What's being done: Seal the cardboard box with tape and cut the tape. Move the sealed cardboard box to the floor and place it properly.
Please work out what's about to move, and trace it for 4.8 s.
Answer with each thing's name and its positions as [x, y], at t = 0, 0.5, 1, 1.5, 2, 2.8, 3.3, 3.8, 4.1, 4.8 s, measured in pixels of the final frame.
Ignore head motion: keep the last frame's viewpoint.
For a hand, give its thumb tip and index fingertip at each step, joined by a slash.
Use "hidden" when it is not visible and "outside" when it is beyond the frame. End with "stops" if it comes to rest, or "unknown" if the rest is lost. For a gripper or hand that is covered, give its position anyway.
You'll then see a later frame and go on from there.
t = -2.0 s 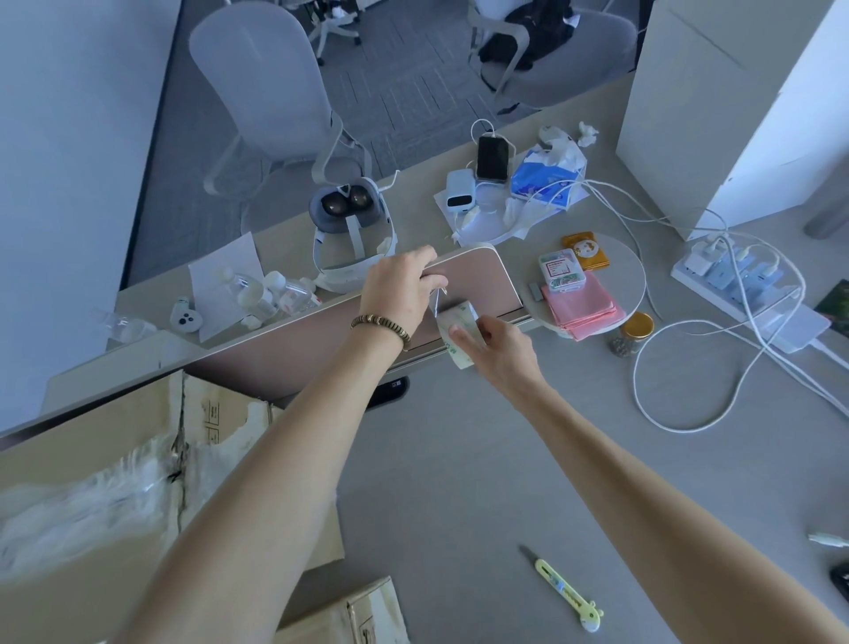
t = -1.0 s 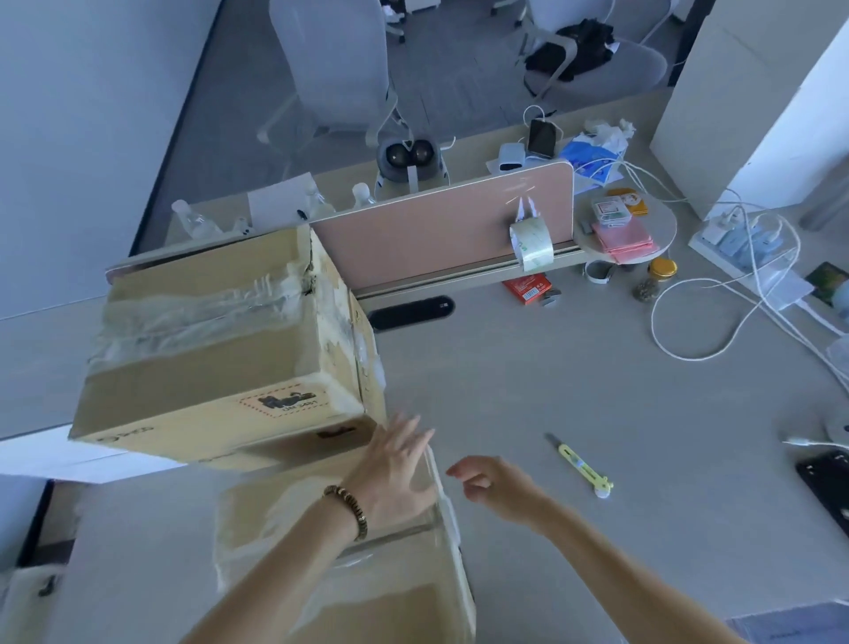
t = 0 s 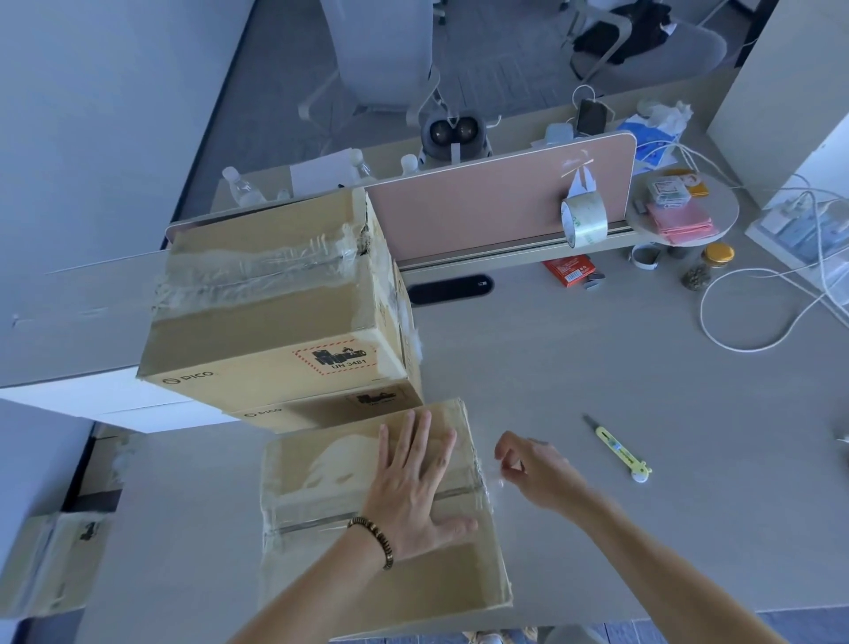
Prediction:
sealed cardboard box with peeled patches: [382, 518] [382, 518] [382, 518] [382, 518] [406, 478] [389, 496] [345, 540] [268, 561] [205, 577] outside
left hand: [478, 518]/[449, 429] [477, 519]/[448, 429] [477, 518]/[449, 429] [476, 520]/[447, 430] [365, 546]/[304, 478] outside outside outside outside outside
right hand: [505, 469]/[498, 462] [484, 470]/[487, 465] [490, 478]/[482, 483] [485, 485]/[464, 472] [465, 543]/[477, 488] outside/[472, 553] outside/[409, 591] outside/[298, 593] outside/[208, 602] outside

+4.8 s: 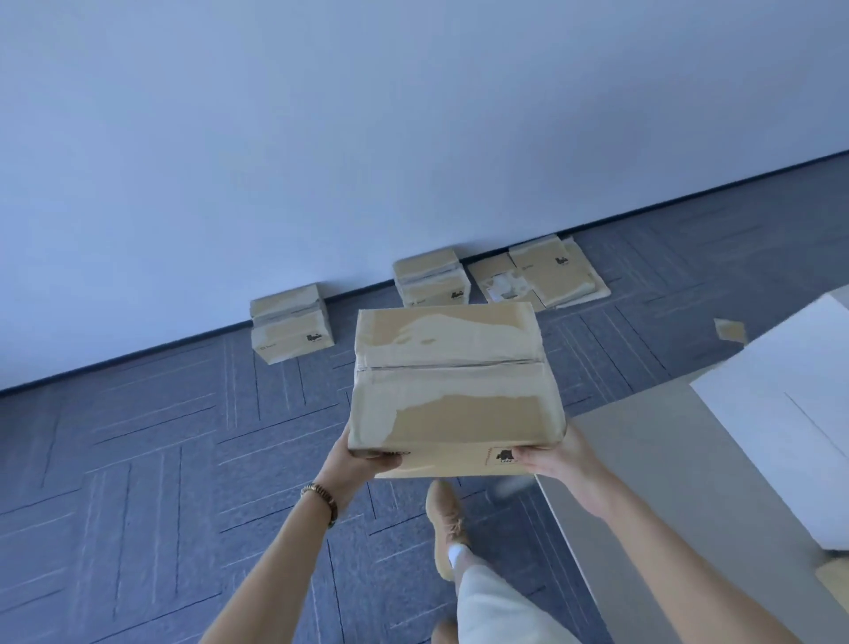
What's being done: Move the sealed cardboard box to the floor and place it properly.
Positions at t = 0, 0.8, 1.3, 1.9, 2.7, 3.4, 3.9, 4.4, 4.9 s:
sealed cardboard box with peeled patches: [455, 385] [250, 188] [203, 187] [225, 244] [254, 283] [253, 282] [244, 257] stops
left hand: [401, 465]/[387, 427] [231, 265]/[219, 252] [194, 251]/[187, 240] [219, 295]/[211, 285] [251, 325]/[242, 315] [253, 332]/[245, 324] [242, 314]/[233, 307] [266, 236]/[269, 230] [333, 153]/[343, 149]
right hand: [511, 463]/[516, 422] [301, 229]/[307, 208] [249, 225]/[260, 208] [266, 277]/[271, 261] [289, 310]/[296, 298] [289, 313]/[300, 300] [289, 293]/[296, 288] [298, 230]/[310, 229] [359, 165]/[365, 178]

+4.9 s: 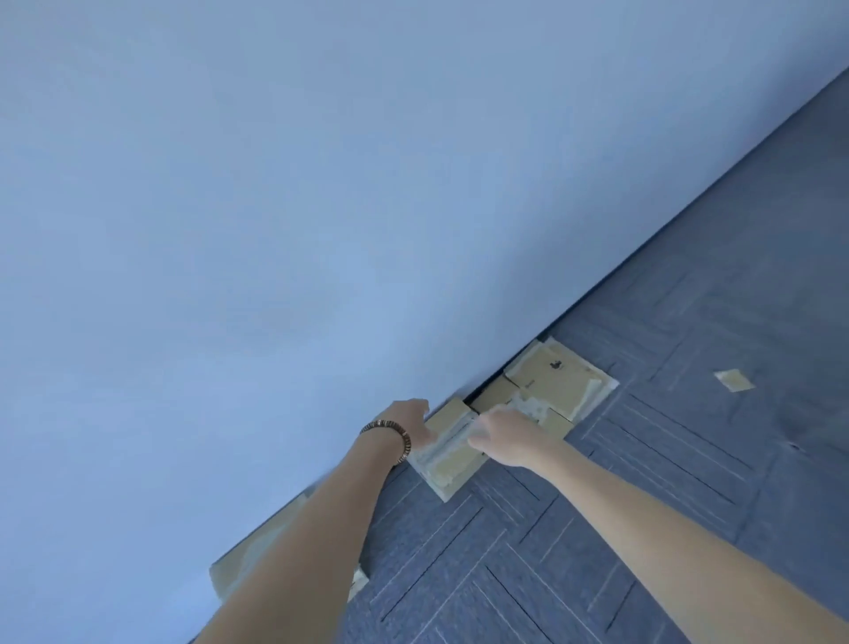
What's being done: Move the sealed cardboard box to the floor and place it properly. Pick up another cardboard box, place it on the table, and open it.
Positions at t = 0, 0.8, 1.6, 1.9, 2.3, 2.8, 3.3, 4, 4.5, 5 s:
left hand: [432, 431]/[428, 410] outside unknown
right hand: [473, 436]/[484, 449] outside unknown

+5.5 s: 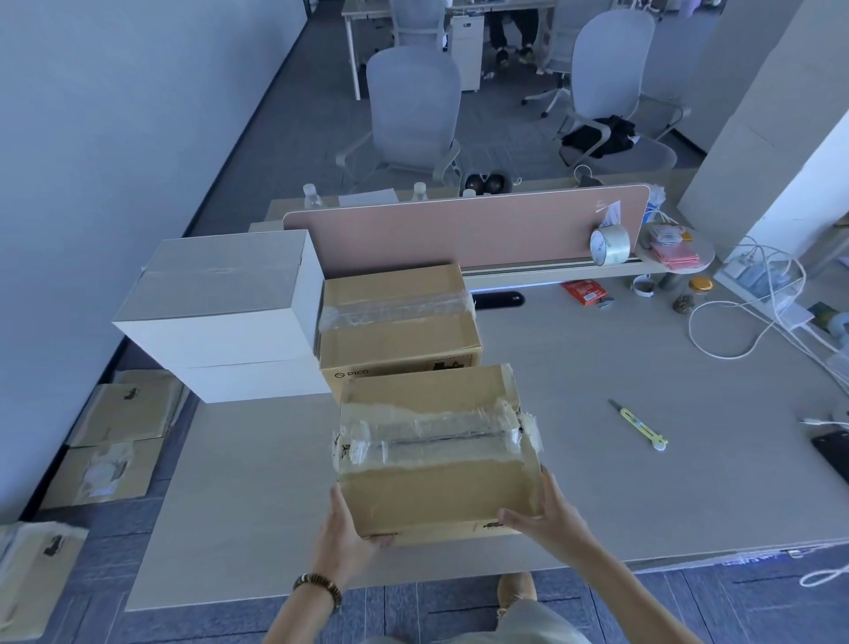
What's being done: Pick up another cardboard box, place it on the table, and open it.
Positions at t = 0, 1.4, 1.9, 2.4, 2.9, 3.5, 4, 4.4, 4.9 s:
PICO cardboard box with ragged old tape: [438, 451] [442, 475] [441, 488] [445, 535] [449, 537] [449, 510] [453, 530] [454, 521] [446, 474]
left hand: [405, 540]/[350, 485] [373, 536]/[368, 517] [380, 559]/[370, 495] [385, 623]/[368, 539] [373, 541]/[362, 494] [381, 451]/[368, 416] [379, 472]/[348, 432] [374, 447]/[354, 428] [371, 402]/[347, 388]
right hand: [494, 516]/[521, 467] [533, 479]/[522, 505] [516, 546]/[514, 487] [526, 596]/[526, 544] [515, 510]/[509, 485] [494, 429]/[500, 406] [489, 442]/[508, 410] [483, 429]/[500, 409] [469, 387]/[489, 366]

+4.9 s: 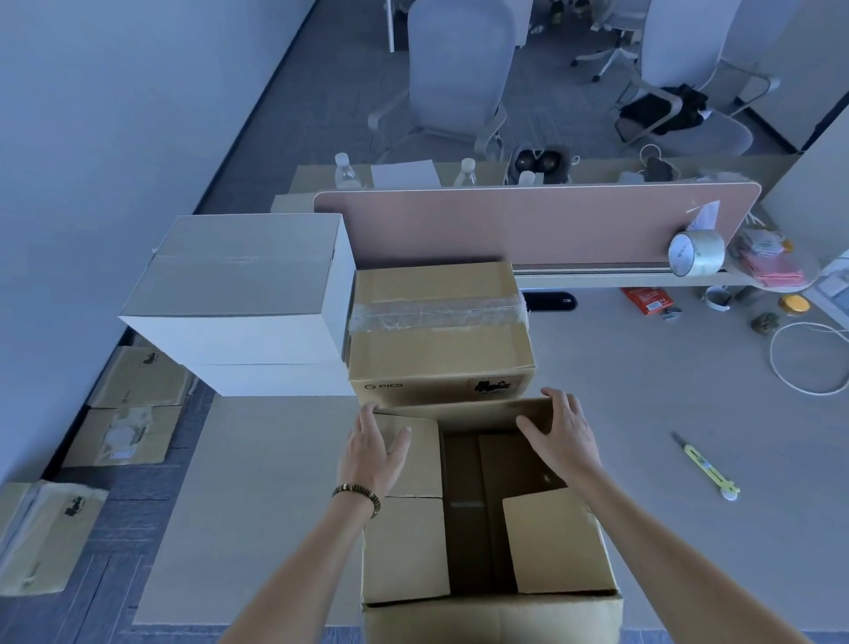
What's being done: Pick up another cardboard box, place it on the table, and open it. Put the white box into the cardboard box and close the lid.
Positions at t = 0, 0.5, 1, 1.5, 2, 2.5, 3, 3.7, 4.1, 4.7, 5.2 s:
left hand: [405, 426]/[378, 405] [399, 422]/[373, 387] [463, 510]/[448, 481] [445, 497]/[448, 467] [299, 494]/[311, 459] [378, 507]/[345, 453] [369, 518]/[353, 453] [365, 456]/[332, 425] [320, 432]/[280, 400] [194, 389]/[152, 361] [174, 352]/[149, 334]
right hand: [519, 416]/[542, 390] [530, 410]/[546, 383] [497, 502]/[505, 475] [509, 488]/[517, 468] [655, 483]/[603, 455] [574, 503]/[588, 462] [583, 514]/[588, 458] [537, 445]/[553, 400] [460, 414]/[477, 365] [323, 385]/[351, 335] [308, 348]/[339, 326]

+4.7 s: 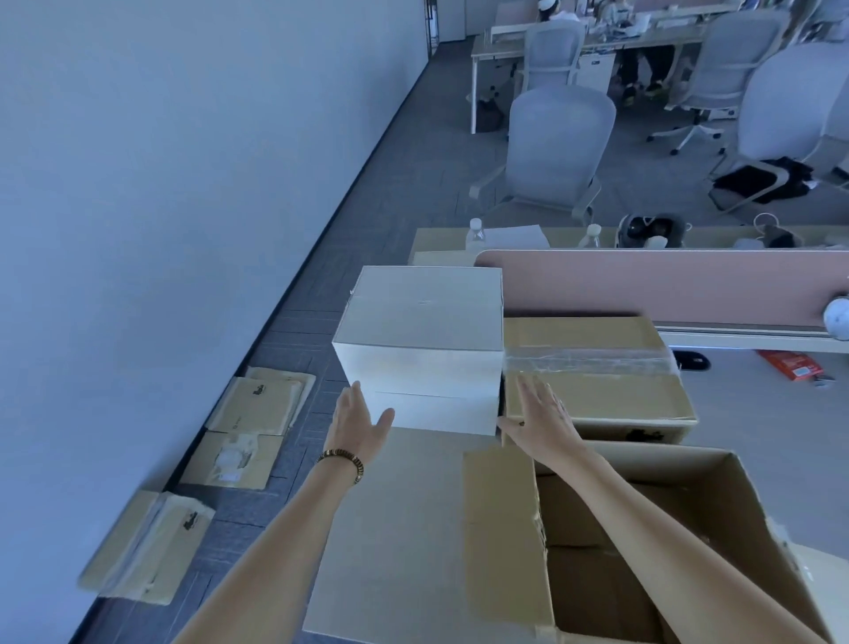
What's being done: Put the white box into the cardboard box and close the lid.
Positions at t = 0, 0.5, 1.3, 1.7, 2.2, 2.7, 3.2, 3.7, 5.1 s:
white box: [422, 325] [425, 325] [421, 324] [411, 342] [410, 385] [565, 437] [701, 497] [694, 512] [680, 541]
left hand: [389, 408]/[353, 381] [366, 376]/[343, 360] [371, 375]/[374, 349] [361, 397]/[361, 371] [360, 458]/[352, 428] [511, 557]/[479, 508] [661, 618]/[616, 581] [606, 620]/[562, 559] [635, 621]/[545, 509]
right hand: [500, 415]/[521, 372] [478, 381]/[501, 365] [450, 373]/[483, 328] [446, 396]/[483, 345] [461, 436]/[488, 377] [659, 524]/[673, 445] [801, 608]/[810, 526] [813, 643]/[821, 565] [778, 640]/[791, 543]

